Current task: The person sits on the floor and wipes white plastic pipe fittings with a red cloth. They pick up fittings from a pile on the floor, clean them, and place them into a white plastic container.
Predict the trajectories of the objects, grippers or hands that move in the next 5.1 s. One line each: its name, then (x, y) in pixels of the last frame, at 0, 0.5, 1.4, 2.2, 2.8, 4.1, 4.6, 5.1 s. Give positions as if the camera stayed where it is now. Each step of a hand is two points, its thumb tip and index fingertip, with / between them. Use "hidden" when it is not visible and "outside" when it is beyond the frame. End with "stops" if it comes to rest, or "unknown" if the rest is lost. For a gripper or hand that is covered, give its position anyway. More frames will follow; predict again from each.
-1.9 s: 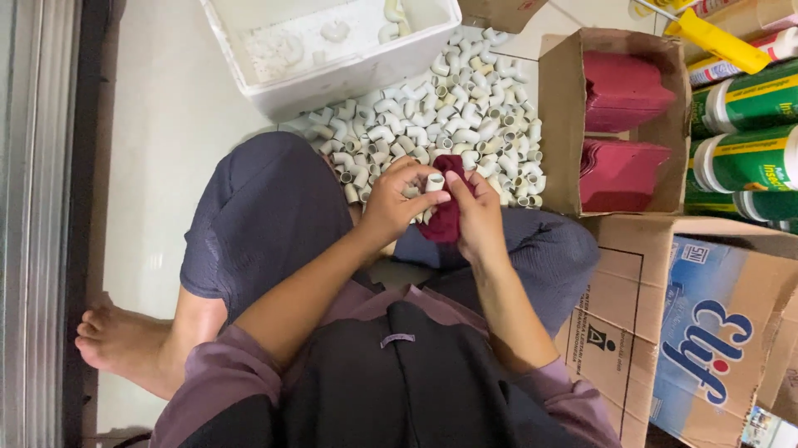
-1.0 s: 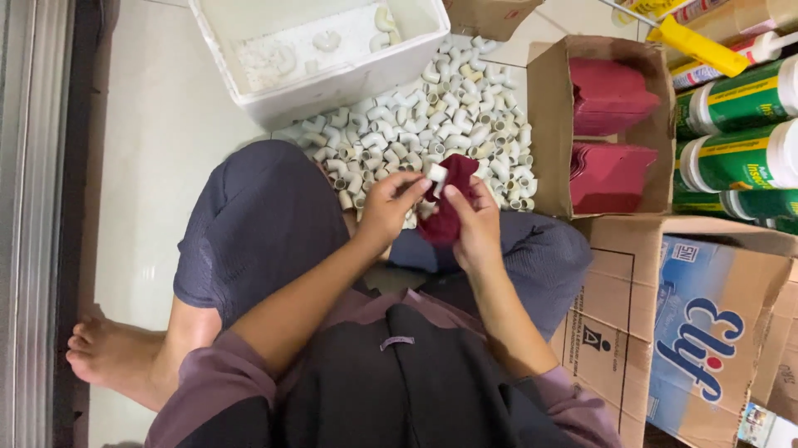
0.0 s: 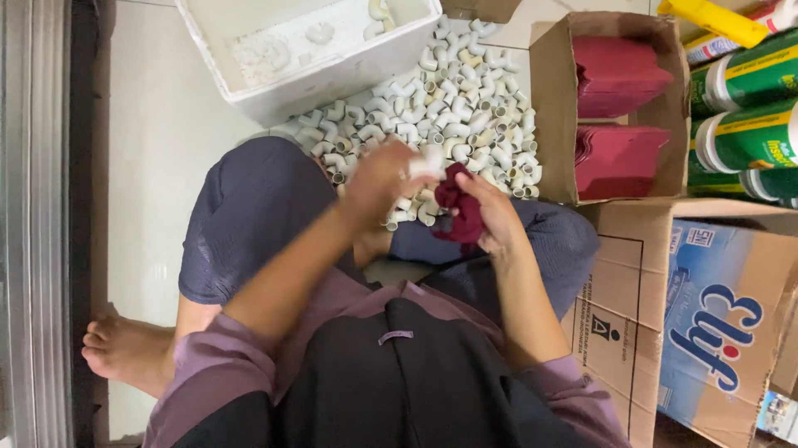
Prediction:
dark red cloth: (460, 208) (477, 186) (507, 198) (499, 172) (449, 172) (443, 187) (463, 231) (474, 201)
white plastic elbow fitting: hidden hidden (410, 186) (439, 179) (432, 185) (426, 168) (446, 192) (364, 123)
left hand: (436, 177)/(420, 168) (447, 185)/(432, 184) (424, 189)/(415, 180) (447, 194)/(434, 174) (441, 198)/(433, 179) (423, 175)/(428, 166) (437, 191)/(435, 173) (296, 1)/outside
right hand: (459, 180)/(453, 174) (503, 169)/(483, 158) (537, 175)/(507, 178) (483, 172)/(502, 152) (441, 190)/(438, 163) (423, 194)/(429, 166) (460, 177)/(441, 212) (478, 196)/(459, 175)

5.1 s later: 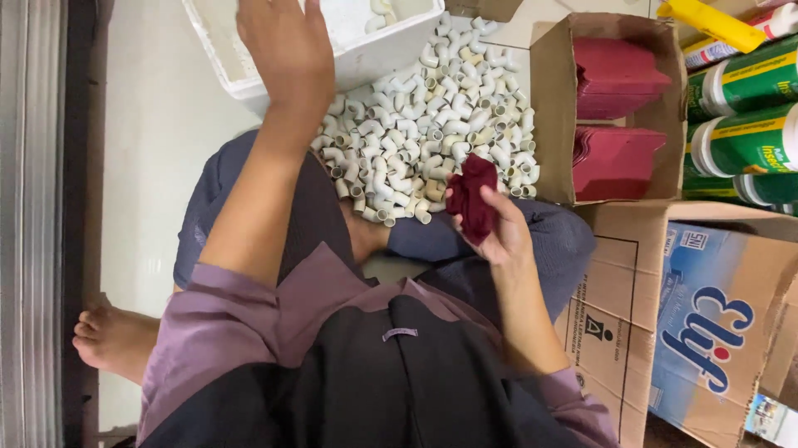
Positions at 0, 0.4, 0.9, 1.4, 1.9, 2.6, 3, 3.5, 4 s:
dark red cloth: (474, 197) (481, 201) (468, 185) (473, 188) (445, 186) (452, 197) (460, 177) (467, 219) (492, 203)
white plastic elbow fitting: (359, 111) (293, 52) stops
white plastic elbow fitting: hidden hidden (438, 167) (453, 185) (425, 176) (437, 168) (426, 168) (440, 196) (344, 14)
left hand: outside (350, 177)/(350, 181) (441, 188)/(429, 175) (443, 198)/(451, 184) (429, 177)/(423, 160) (433, 174)/(436, 160) (423, 158)/(430, 148) (454, 204)/(450, 183) (366, 44)/(340, 27)
right hand: (478, 192)/(459, 171) (476, 204)/(478, 176) (481, 173)/(478, 156) (474, 168)/(464, 149) (419, 195)/(438, 170) (435, 182)/(443, 184) (454, 182)/(459, 157) (452, 182)/(447, 202) (489, 205)/(482, 176)

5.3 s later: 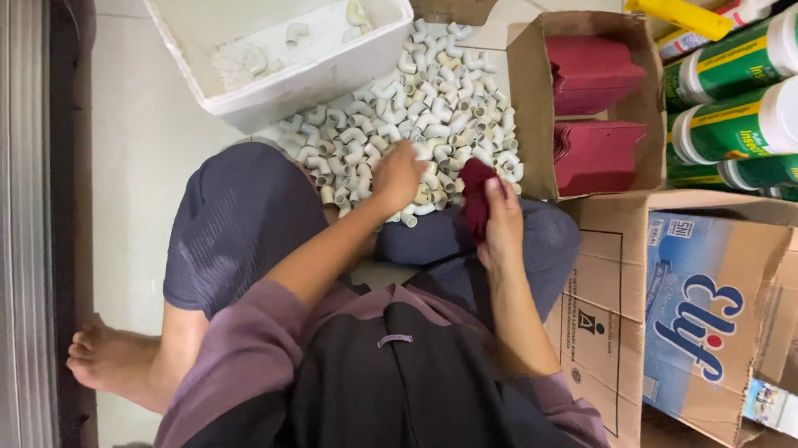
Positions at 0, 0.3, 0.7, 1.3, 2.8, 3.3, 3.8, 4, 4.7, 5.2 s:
dark red cloth: (475, 195) (439, 178) (425, 182) (427, 190) (468, 221) (461, 204) (462, 213) (465, 199) (434, 181) (433, 205)
white plastic elbow fitting: hidden (421, 182) (402, 185) (396, 172) (406, 162) (289, 49) stops
white plastic elbow fitting: hidden hidden hidden hidden hidden hidden hidden (413, 158) (412, 186) (404, 191)
left hand: (427, 167)/(414, 160) (432, 186)/(426, 176) (420, 189)/(421, 183) (417, 184)/(412, 172) (413, 180)/(415, 159) (348, 71)/(351, 78) (354, 166)/(353, 165) (422, 175)/(410, 165) (414, 182)/(416, 170) (421, 197)/(414, 174)
right hand: (488, 182)/(486, 174) (450, 179)/(430, 161) (437, 183)/(419, 167) (410, 197)/(420, 177) (462, 174)/(459, 213) (462, 203)/(445, 181) (465, 194)/(455, 182) (483, 175)/(469, 172) (425, 199)/(421, 166) (410, 212)/(410, 187)

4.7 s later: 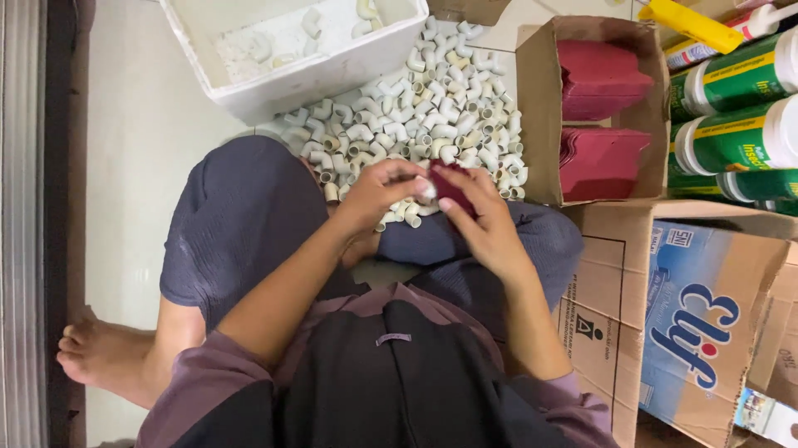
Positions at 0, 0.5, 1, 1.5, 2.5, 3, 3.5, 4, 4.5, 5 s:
dark red cloth: (450, 185) (447, 209) (451, 223) (455, 214) (452, 217) (486, 200) (488, 204) (437, 171) (436, 168) (456, 201)
white plastic elbow fitting: hidden hidden hidden hidden hidden hidden hidden (412, 179) (416, 187) (438, 171)
left hand: (428, 185)/(429, 172) (437, 201)/(429, 178) (433, 185)/(430, 161) (421, 170)/(431, 154) (433, 199)/(431, 177) (355, 63)/(351, 48) (357, 128)/(359, 128) (431, 193)/(416, 184) (421, 194)/(423, 177) (426, 175)/(424, 166)
right hand: (440, 203)/(437, 169) (424, 216)/(425, 190) (436, 200)/(435, 196) (434, 205)/(448, 205) (454, 186)/(444, 203) (480, 198)/(482, 177) (494, 191)/(477, 182) (441, 186)/(428, 158) (429, 186)/(429, 161) (443, 184)/(447, 181)

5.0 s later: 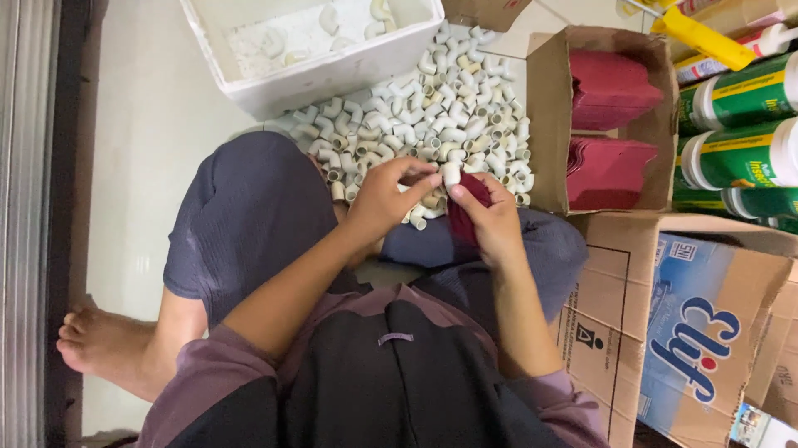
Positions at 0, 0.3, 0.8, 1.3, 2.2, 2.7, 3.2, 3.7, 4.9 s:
dark red cloth: (466, 207) (451, 198) (456, 205) (453, 175) (494, 205) (505, 205) (494, 205) (470, 171) (452, 221)
white plastic elbow fitting: (450, 175) (435, 175) (438, 175) (430, 186) (373, 90) (340, 33) stops
white plastic elbow fitting: hidden hidden hidden hidden hidden hidden hidden (453, 178) (433, 190)
left hand: (439, 179)/(437, 170) (434, 173)/(430, 168) (443, 180)/(445, 163) (438, 196)/(432, 175) (304, 42)/(313, 41) (444, 187)/(439, 173) (431, 191)/(429, 186) (450, 188)/(443, 175) (435, 196)/(441, 175)
right hand: (454, 189)/(458, 186) (440, 197)/(451, 197) (441, 188)/(449, 196) (456, 184)/(450, 172) (496, 207)/(488, 178) (509, 196)/(499, 184) (497, 194)/(489, 185) (479, 176)/(473, 162) (426, 202)/(432, 204)

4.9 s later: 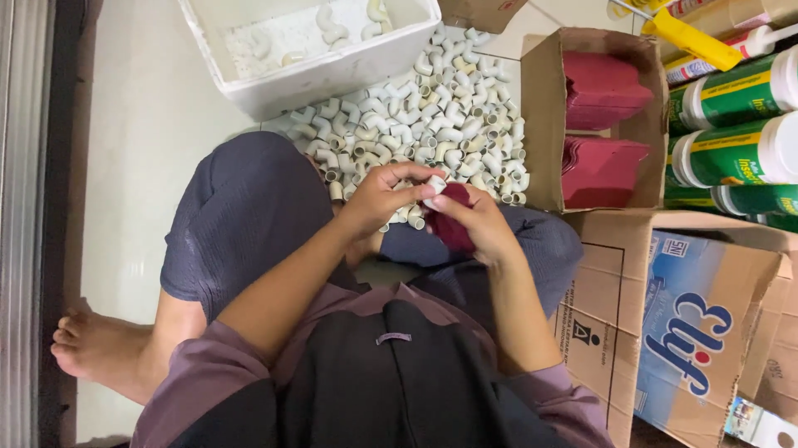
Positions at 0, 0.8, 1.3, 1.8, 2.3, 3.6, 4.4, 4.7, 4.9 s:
dark red cloth: (451, 218) (430, 205) (457, 214) (479, 212) (496, 205) (448, 190) (454, 224) (431, 241) (465, 200)
white plastic elbow fitting: (434, 187) (425, 174) (440, 197) (423, 149) hidden (298, 33) stops
white plastic elbow fitting: hidden hidden hidden hidden hidden (430, 194) (437, 191) (434, 184) (432, 172)
left hand: (436, 193)/(441, 172) (416, 170)/(423, 164) (447, 205)/(445, 186) (414, 143)/(418, 161) (397, 134)/(389, 137) (436, 203)/(431, 185) (435, 200)/(434, 176) (427, 187)/(434, 171) (427, 171)/(438, 152)
right hand: (426, 199)/(432, 201) (417, 208)/(425, 199) (455, 177)/(445, 191) (506, 179)/(463, 185) (498, 194)/(490, 181) (455, 183)/(442, 168) (444, 194)/(442, 190) (418, 218)/(413, 219) (478, 180)/(474, 175)

